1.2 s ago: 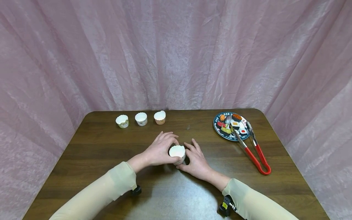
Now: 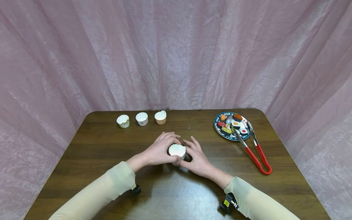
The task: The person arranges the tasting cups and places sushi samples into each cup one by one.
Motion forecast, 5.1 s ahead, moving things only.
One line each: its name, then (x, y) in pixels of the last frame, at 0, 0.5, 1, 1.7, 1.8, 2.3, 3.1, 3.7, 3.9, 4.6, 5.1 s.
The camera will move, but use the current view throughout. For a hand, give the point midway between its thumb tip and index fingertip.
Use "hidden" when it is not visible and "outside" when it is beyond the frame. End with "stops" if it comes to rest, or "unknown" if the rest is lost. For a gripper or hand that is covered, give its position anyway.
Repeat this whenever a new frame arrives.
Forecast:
green paper cup: (177, 152) (177, 151) (177, 153) (173, 138) (172, 134) (166, 121) (177, 116) (179, 120) (179, 119) stops
stack of white paper cups: (179, 159) (179, 160) (178, 162) (177, 157) (176, 156) (179, 157) (187, 158) stops
left hand: (178, 152) (178, 150) (178, 152) (174, 137) (173, 134) (168, 121) (178, 115) (179, 118) (179, 117) (179, 110) (180, 116)
right hand: (175, 155) (175, 154) (175, 158) (177, 160) (177, 160) (180, 162) (186, 163) stops

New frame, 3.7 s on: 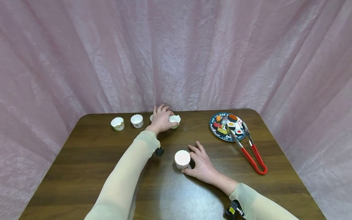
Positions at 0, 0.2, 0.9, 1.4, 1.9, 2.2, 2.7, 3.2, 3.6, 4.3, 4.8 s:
white patterned paper cup: hidden hidden hidden hidden hidden hidden (181, 158) (182, 159) (182, 158) (182, 157) (179, 151)
left hand: (175, 119) (174, 118) (175, 111) (175, 118) (173, 145) (178, 155) (181, 157) (181, 157) (181, 157) (182, 156) (179, 150)

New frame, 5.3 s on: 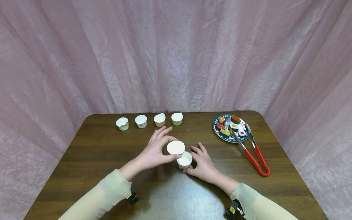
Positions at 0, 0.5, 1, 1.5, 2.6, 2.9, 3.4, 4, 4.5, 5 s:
white patterned paper cup: (176, 149) (157, 144) (140, 144) (127, 142) (117, 139) stops
left hand: (176, 149) (158, 144) (141, 143) (127, 141) (116, 137) (116, 136) (113, 130) (126, 126) (138, 129) (157, 141)

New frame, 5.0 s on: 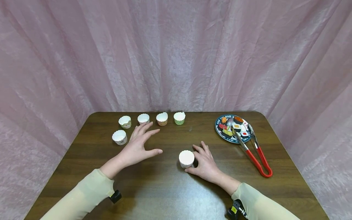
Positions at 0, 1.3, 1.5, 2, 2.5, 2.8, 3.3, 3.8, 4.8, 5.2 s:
white patterned paper cup: hidden (186, 158) (187, 158) (187, 158) (187, 158) (187, 158) (186, 157) (186, 154) (167, 145) (157, 141)
left hand: (159, 140) (186, 157) (186, 159) (187, 157) (186, 157) (186, 157) (187, 157) (186, 153) (168, 144) (157, 140)

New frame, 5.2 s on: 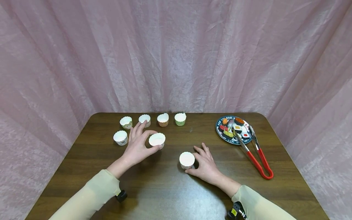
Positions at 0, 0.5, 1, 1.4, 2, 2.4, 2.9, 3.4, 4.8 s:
white patterned paper cup: (157, 141) (145, 136) (141, 137) stops
left hand: (157, 140) (145, 135) (141, 135) (142, 137) (142, 137) (141, 134) (144, 132) (151, 132) (181, 156)

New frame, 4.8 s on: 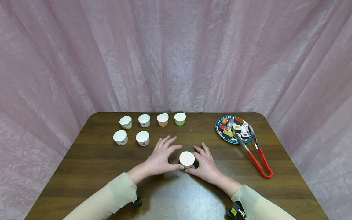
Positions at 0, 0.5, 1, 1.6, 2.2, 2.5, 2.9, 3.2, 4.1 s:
white patterned paper cup: hidden (187, 159) (187, 159) (187, 159) (188, 158) (186, 155) (184, 152) (178, 146) (162, 137)
left hand: (181, 156) (185, 158) (186, 158) (186, 158) (187, 157) (186, 154) (183, 151) (177, 146) (161, 136)

